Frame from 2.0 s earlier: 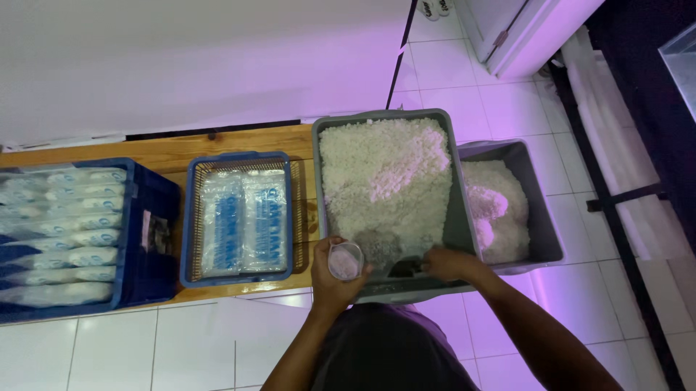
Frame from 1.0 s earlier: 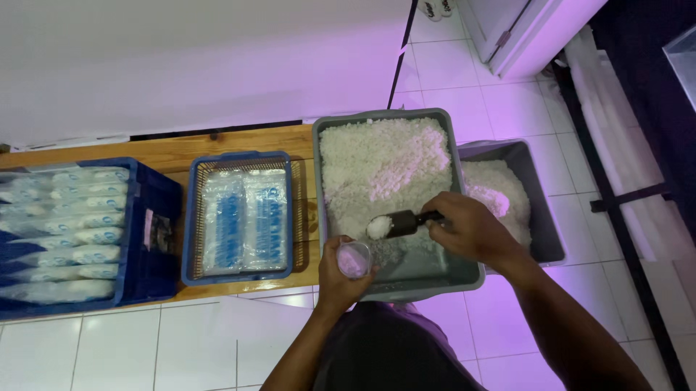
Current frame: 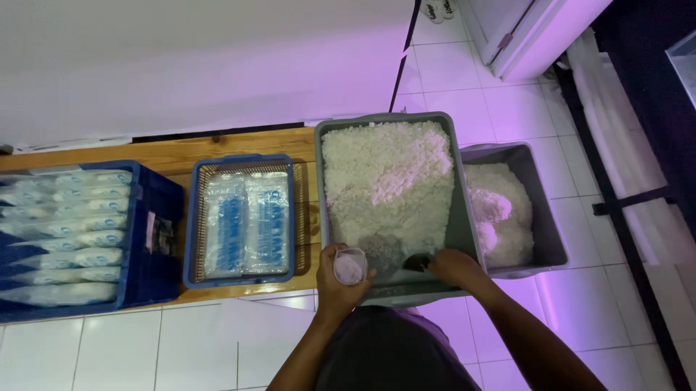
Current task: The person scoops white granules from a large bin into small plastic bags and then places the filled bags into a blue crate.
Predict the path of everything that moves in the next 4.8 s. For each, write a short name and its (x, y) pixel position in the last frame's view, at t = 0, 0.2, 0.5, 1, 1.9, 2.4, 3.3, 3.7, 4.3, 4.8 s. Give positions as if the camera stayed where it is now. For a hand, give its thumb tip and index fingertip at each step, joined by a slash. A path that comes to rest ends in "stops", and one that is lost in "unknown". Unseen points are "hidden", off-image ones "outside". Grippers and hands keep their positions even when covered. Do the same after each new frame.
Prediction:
small dark scoop: (419, 263) (401, 240) (393, 238) (401, 235) (418, 247) (416, 233) (388, 242) (423, 258) (416, 230) (389, 245)
right hand: (432, 268)/(439, 269) (413, 244)/(417, 243) (407, 244)/(409, 241) (429, 239)/(428, 228) (431, 258)/(436, 261) (434, 242)/(440, 237) (415, 252)/(421, 243) (441, 266)/(441, 261) (431, 240)/(437, 236) (416, 245)/(418, 236)

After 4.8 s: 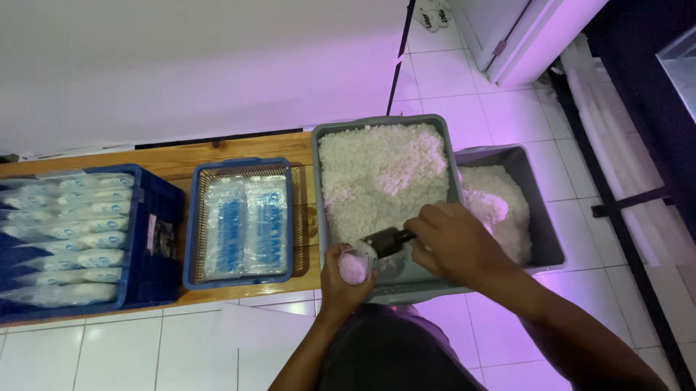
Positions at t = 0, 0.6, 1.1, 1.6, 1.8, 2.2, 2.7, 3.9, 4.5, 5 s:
small dark scoop: (386, 242) (417, 229) (417, 235) (420, 232) (422, 230) (376, 254) (425, 249) (383, 253) (428, 247) (411, 239)
right hand: (413, 242)/(414, 233) (437, 240)/(443, 237) (431, 240)/(433, 249) (432, 245)/(440, 246) (440, 241)/(442, 238) (395, 260)/(396, 251) (438, 252)/(447, 259) (402, 253)/(402, 245) (441, 256)/(450, 259) (421, 247)/(427, 245)

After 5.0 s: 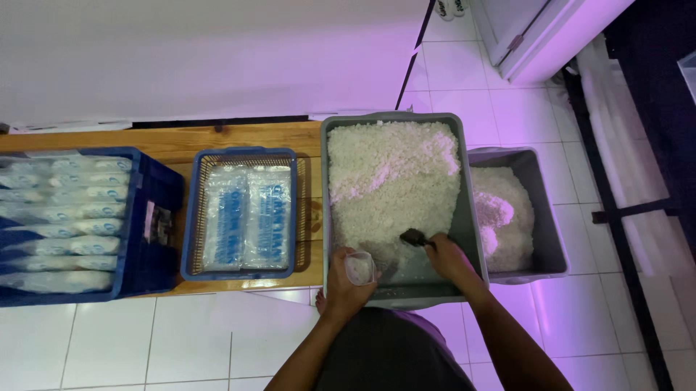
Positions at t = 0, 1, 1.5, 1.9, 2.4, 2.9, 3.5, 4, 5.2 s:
small dark scoop: (415, 238) (375, 265) (437, 260) (414, 239) (417, 240) (371, 269) (418, 270) (405, 246) (417, 243)
right hand: (426, 247)/(431, 245) (397, 268)/(401, 266) (445, 271)/(456, 283) (425, 249)/(430, 245) (439, 251)/(437, 240) (388, 269)/(399, 269) (434, 286)/(439, 287) (418, 258)/(424, 257) (431, 255)/(444, 258)

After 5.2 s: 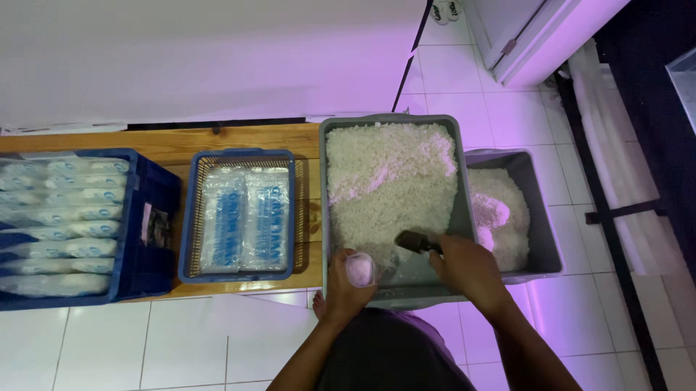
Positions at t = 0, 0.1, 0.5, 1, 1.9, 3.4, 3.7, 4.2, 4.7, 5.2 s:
small dark scoop: (415, 242) (428, 255) (413, 233) (430, 234) (400, 246) (467, 228) stops
clear plastic bag with blue lettering: (360, 269) (360, 268) (357, 269) (357, 269) (359, 268) (398, 256) (378, 238) (382, 246) (391, 255) (393, 251)
left hand: (379, 277)/(352, 253) (378, 278)/(350, 254) (376, 276)/(348, 255) (376, 273)/(348, 253) (377, 277)/(351, 254) (407, 287)/(395, 223) (395, 252)/(380, 230) (396, 266)/(384, 238) (402, 267)/(395, 245) (405, 265)/(401, 248)
right hand: (430, 254)/(442, 257) (433, 262)/(449, 272) (423, 246)/(426, 243) (442, 254)/(448, 255) (424, 265)/(428, 254) (392, 292)/(382, 253) (381, 288)/(378, 267) (379, 280)/(377, 270) (381, 289)/(375, 259) (384, 281)/(379, 258)

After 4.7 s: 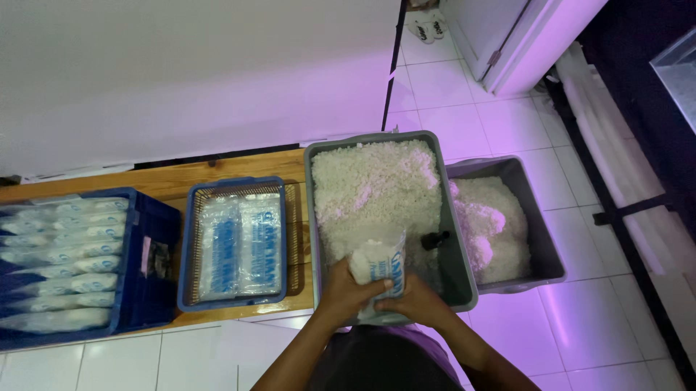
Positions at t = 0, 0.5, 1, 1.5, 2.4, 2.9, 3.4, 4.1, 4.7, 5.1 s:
clear plastic bag with blue lettering: (381, 272) (382, 267) (379, 276) (376, 283) (377, 279) (378, 275) (376, 271) (368, 276) (364, 283) (368, 277)
left hand: (390, 283)/(383, 262) (392, 281)/(388, 264) (393, 290)/(390, 267) (389, 293)/(389, 269) (386, 288)/(383, 266) (386, 286)/(385, 265) (383, 279)/(383, 258) (383, 285)/(380, 265) (377, 292)/(377, 270) (382, 283)/(379, 262)
right hand: (373, 307)/(366, 277) (377, 298)/(372, 275) (382, 277)/(376, 263) (394, 272)/(391, 268) (398, 267)/(400, 262) (406, 257)/(399, 265) (406, 258)/(396, 258) (377, 262)/(381, 264) (376, 262)/(376, 275) (381, 261)/(379, 265)

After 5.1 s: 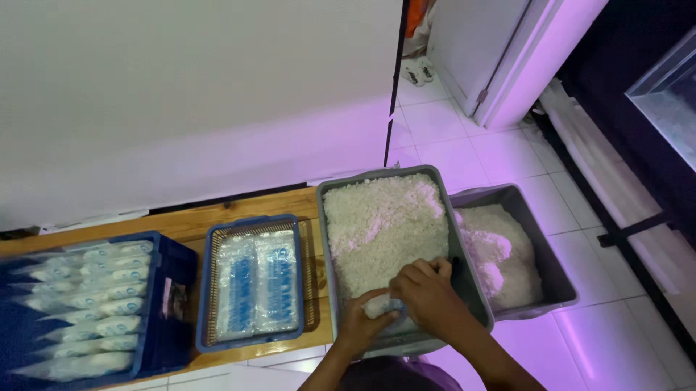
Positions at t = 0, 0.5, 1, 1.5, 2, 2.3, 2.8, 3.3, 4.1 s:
clear plastic bag with blue lettering: (384, 307) (385, 310) (337, 305) (257, 328) (254, 321) (234, 321) (160, 323) (134, 322) (104, 329)
left hand: (399, 314)/(393, 292) (405, 314)/(398, 302) (366, 306)/(353, 304) (288, 325)/(280, 322) (279, 328)/(281, 305) (259, 327)/(265, 302) (178, 334)/(189, 309) (121, 302)/(135, 295) (102, 328)/(119, 310)
right hand: (396, 290)/(395, 294) (399, 303)/(395, 302) (350, 287)/(341, 303) (253, 317)/(251, 324) (253, 305)/(254, 312) (229, 301)/(228, 313) (167, 309)/(170, 313) (137, 340)/(148, 336) (83, 374)/(109, 355)

